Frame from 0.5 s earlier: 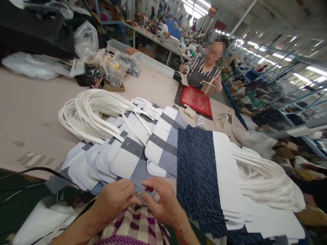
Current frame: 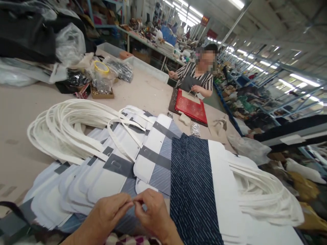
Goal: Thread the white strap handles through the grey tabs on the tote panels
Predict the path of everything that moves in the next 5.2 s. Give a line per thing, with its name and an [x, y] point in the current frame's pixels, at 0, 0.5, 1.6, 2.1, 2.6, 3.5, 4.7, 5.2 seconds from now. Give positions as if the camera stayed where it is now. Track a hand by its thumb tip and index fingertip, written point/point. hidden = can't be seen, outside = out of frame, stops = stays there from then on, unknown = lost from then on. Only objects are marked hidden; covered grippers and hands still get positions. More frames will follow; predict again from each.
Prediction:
navy and white tote panel with handle: [158, 153] [158, 153] [154, 151] [183, 158] [221, 196] [212, 184] stops
navy and white tote panel with handle: hidden hidden hidden [156, 155] [156, 155] [156, 155] [155, 159] [176, 163]
small beige tape strip: [133, 200] [131, 172] [125, 170] [137, 185] [154, 205] [136, 188] [121, 177] hidden
left hand: [131, 202]/[127, 212] [132, 176]/[130, 178] [127, 170]/[124, 174] unknown
right hand: [139, 204]/[134, 206] [164, 145]/[162, 148] [136, 148]/[140, 144] [199, 147]/[196, 146] [268, 208]/[268, 210] [143, 185]/[138, 187] [144, 157]/[146, 153] [189, 154]/[185, 155]

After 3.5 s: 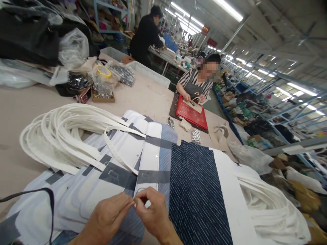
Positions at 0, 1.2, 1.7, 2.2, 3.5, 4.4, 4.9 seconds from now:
navy and white tote panel with handle: [156, 162] [154, 167] [177, 173] [214, 208] [205, 189] stops
small beige tape strip: [134, 202] [118, 189] hidden hidden [103, 195] [95, 195] [115, 211]
left hand: [132, 204]/[128, 217] [119, 190]/[120, 193] unknown
right hand: [141, 198]/[136, 201] [143, 165]/[145, 161] [192, 165]/[187, 165] [260, 216]/[260, 213] [139, 156]/[138, 158] [136, 155]/[139, 156] [119, 164]/[120, 163]

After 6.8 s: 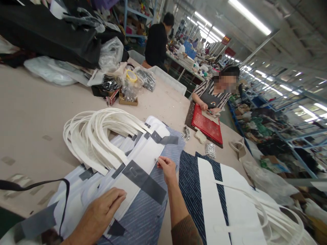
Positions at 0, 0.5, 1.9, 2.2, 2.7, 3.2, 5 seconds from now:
navy and white tote panel with handle: [147, 178] [147, 178] [219, 220] [208, 211] [208, 211] [208, 211] hidden
navy and white tote panel with handle: hidden hidden [146, 178] [146, 178] [146, 178] [146, 178] [219, 222]
small beige tape strip: [125, 195] [123, 193] [147, 232] outside [146, 233] [121, 194] [159, 244]
left hand: [125, 196]/[126, 199] [123, 195]/[125, 197] [150, 235]/outside outside [148, 237]/[141, 241] [122, 196]/[121, 199] outside
right hand: [159, 159]/[159, 158] [153, 160]/[156, 158] [262, 225]/[258, 227] [222, 235]/[216, 222] [151, 233]/[145, 238] [156, 161]/[154, 163] [254, 232]/[251, 228]

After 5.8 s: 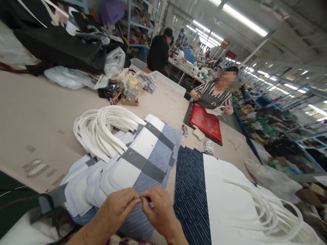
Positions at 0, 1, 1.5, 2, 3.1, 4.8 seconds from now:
navy and white tote panel with handle: [147, 160] [147, 160] [159, 160] [209, 196] [205, 196] hidden
navy and white tote panel with handle: hidden hidden hidden [155, 172] [155, 172] [195, 194]
small beige tape strip: [139, 198] [121, 177] [131, 191] [145, 211] [142, 195] hidden
left hand: [139, 198]/[135, 208] [122, 176]/[121, 183] unknown
right hand: [144, 198]/[140, 202] [151, 144]/[155, 143] [148, 150]/[146, 149] [245, 205]/[239, 203] [148, 192]/[144, 195] [242, 196]/[236, 199]

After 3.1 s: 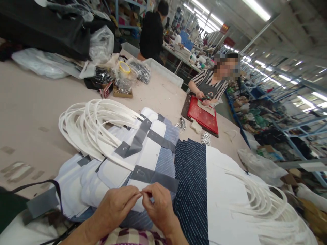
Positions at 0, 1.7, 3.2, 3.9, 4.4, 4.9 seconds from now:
navy and white tote panel with handle: [154, 165] [194, 187] [184, 172] [184, 172] [184, 172] hidden
navy and white tote panel with handle: hidden [139, 163] [139, 163] [139, 163] [156, 138] [202, 187]
small beige tape strip: [141, 193] hidden [115, 175] [116, 178] [126, 188] [140, 202]
right hand: [147, 191]/[144, 194] [240, 189]/[234, 191] [150, 143]/[149, 144] [139, 139]/[141, 139] [147, 143]/[145, 143] [238, 202]/[235, 201]

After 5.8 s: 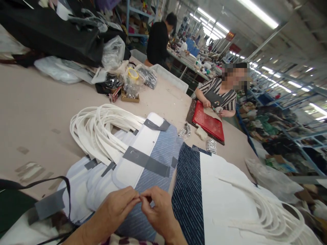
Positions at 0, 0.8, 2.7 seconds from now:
navy and white tote panel with handle: [148, 160] [148, 160] [217, 217]
small beige tape strip: [139, 197] [122, 176] [158, 218]
left hand: [138, 198]/[136, 206] [122, 178]/[123, 181] [160, 221]/[146, 226]
right hand: [144, 198]/[140, 202] [153, 142]/[156, 140] [263, 239]/[263, 240]

